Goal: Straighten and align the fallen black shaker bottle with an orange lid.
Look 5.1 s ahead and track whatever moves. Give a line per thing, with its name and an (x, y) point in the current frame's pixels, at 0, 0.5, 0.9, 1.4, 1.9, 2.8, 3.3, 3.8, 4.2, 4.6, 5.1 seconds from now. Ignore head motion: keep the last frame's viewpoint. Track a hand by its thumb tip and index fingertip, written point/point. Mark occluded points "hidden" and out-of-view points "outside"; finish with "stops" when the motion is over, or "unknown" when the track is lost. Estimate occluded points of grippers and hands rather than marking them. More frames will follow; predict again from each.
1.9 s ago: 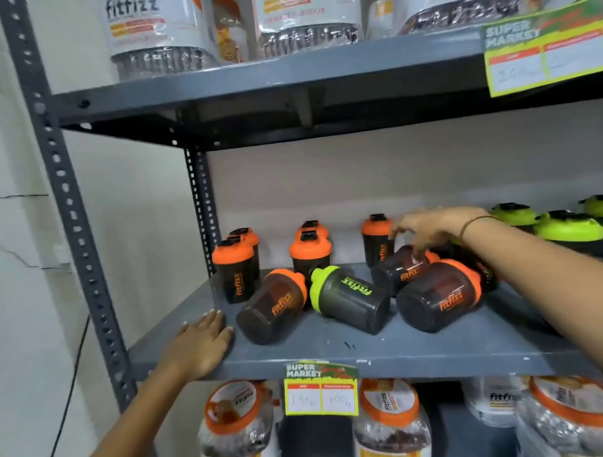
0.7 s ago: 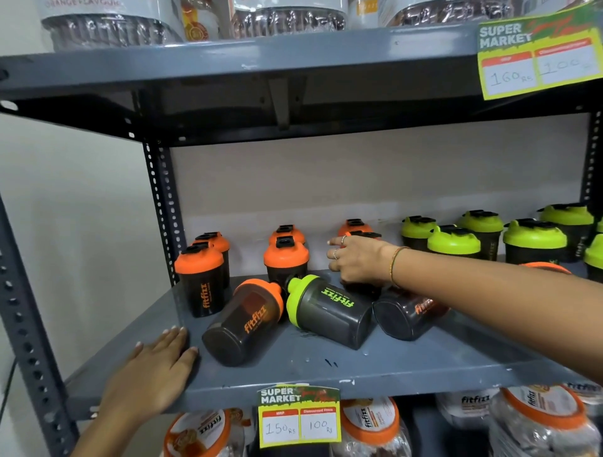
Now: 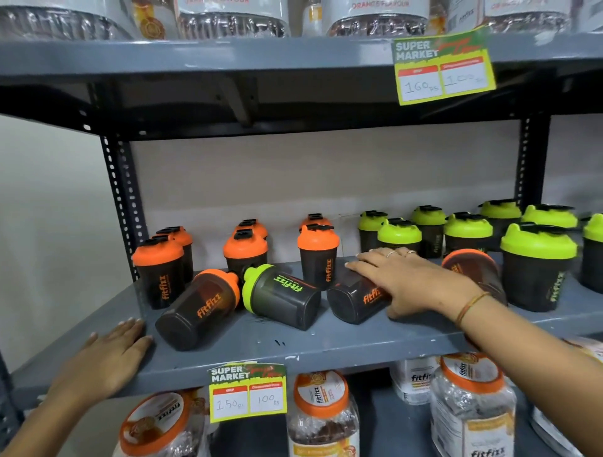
black shaker bottle with orange lid: (364, 293) (359, 275) (356, 284) stops
black shaker bottle with orange lid: (474, 275) (474, 275) (474, 275) (474, 285) (456, 285) (257, 293) (251, 305) (240, 304) stops
black shaker bottle with orange lid: (199, 308) (199, 308) (199, 308) (199, 308) (199, 308) (199, 308) (199, 308) (199, 308) (199, 308) (206, 306) (171, 295)
left hand: (143, 338)/(144, 320) (143, 338)/(143, 319) (142, 339)/(141, 321) (211, 313)/(208, 291) (144, 339)/(143, 320) (149, 334)/(145, 318) (149, 334)/(144, 315) (149, 333)/(144, 315) (138, 318)/(148, 335) (223, 299)/(202, 296) (177, 300)/(168, 290)
right hand: (387, 314)/(348, 261) (368, 268)/(343, 266) (368, 270)/(328, 273) (441, 266)/(485, 260) (427, 281)/(465, 287) (240, 335)/(264, 298) (237, 338)/(261, 309) (254, 289)/(283, 254) (158, 340)/(167, 313) (279, 376)/(298, 356) (253, 379)/(289, 323)

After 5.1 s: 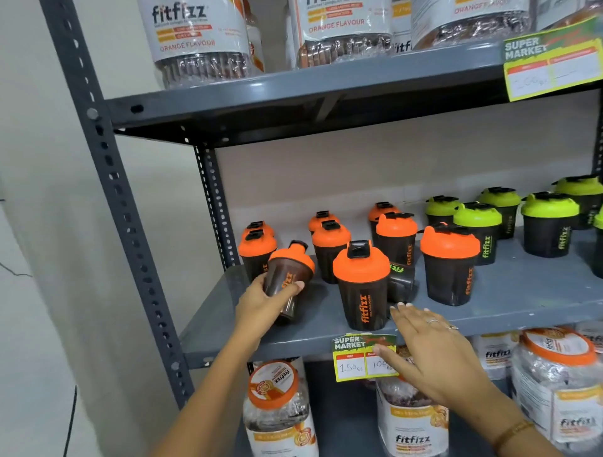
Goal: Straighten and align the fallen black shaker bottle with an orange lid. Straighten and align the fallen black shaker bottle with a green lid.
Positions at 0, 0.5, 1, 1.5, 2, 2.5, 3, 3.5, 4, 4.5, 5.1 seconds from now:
black shaker bottle with orange lid: (285, 280) (254, 288) stops
black shaker bottle with green lid: (399, 282) (399, 282) (399, 282) (399, 282) (399, 282) (399, 279) (380, 233) (490, 169) (536, 252) stops
left hand: (300, 283)/(283, 276) (267, 303)/(250, 280) (261, 310)/(244, 277) (317, 308)/(297, 270) (325, 311)/(319, 290) (326, 311)/(320, 292) (327, 312)/(321, 293) (326, 311)/(321, 292) (323, 312)/(323, 292) (301, 297)/(306, 272) (517, 286)/(434, 252)
right hand: (381, 345)/(390, 301) (379, 350)/(389, 301) (376, 349)/(395, 310) (380, 353)/(390, 300) (402, 273)/(393, 242) (383, 298)/(372, 266) (382, 259)/(391, 223) (459, 203)/(512, 168) (498, 261)/(557, 231) (513, 270)/(575, 220) (548, 277)/(542, 230)

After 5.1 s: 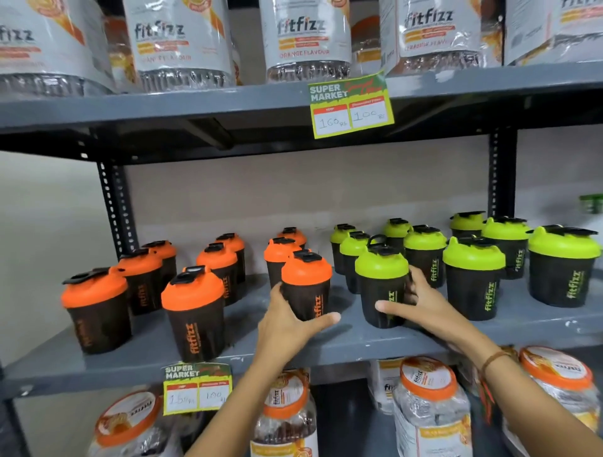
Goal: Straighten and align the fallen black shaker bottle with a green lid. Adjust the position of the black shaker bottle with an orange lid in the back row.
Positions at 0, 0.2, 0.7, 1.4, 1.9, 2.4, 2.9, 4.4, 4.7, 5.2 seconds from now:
black shaker bottle with orange lid: (307, 286) (307, 287) (293, 295) stops
black shaker bottle with orange lid: (195, 314) (195, 314) (195, 314) (195, 314) (195, 314) (188, 306) (190, 302) (198, 304) stops
left hand: (342, 316)/(291, 279) (338, 317)/(291, 291) (312, 331)/(285, 294) (289, 351)/(240, 294) (113, 324)/(37, 296) (116, 336)/(99, 316) (120, 333)/(101, 316) (202, 250)/(208, 230) (207, 268)/(217, 240) (210, 270)/(220, 246)
right hand: (377, 307)/(393, 261) (375, 312)/(384, 274) (371, 318)/(379, 280) (383, 292)/(404, 256) (177, 335)/(229, 266) (162, 342)/(200, 294) (170, 336)/(197, 290) (273, 214)/(266, 206) (284, 247)/(268, 233) (277, 257)/(285, 241)

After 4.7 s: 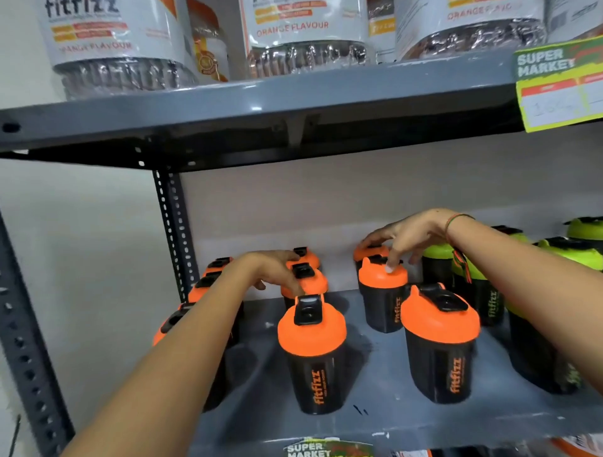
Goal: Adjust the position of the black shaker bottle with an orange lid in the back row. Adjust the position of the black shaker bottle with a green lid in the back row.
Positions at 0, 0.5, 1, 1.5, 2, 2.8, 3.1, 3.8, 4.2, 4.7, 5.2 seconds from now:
black shaker bottle with green lid: (548, 339) (548, 339) (548, 339) (548, 339) (548, 339) (568, 329) (577, 330) (564, 330) stops
left hand: (301, 298)/(299, 259) (303, 300)/(303, 266) (304, 301)/(301, 264) (368, 196)/(354, 165) outside/(516, 267) outside/(538, 335) outside/(557, 338) outside outside outside outside
right hand: (392, 270)/(361, 251) (382, 282)/(378, 258) (382, 283)/(383, 263) (411, 189)/(417, 177) outside outside outside outside outside outside outside

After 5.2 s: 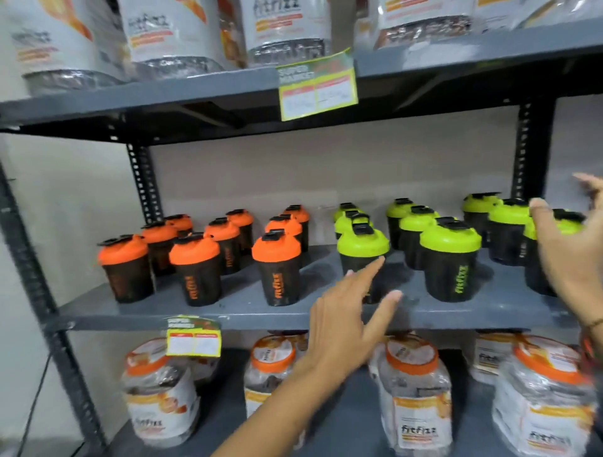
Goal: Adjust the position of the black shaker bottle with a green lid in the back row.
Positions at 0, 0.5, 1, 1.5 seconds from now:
left hand: (396, 294)/(381, 256) (173, 290)/(166, 267) (187, 295)/(190, 280) (187, 292)/(189, 276)
right hand: (543, 199)/(582, 174) (283, 190)/(289, 180) (264, 236)/(279, 211) (279, 239)/(273, 219)

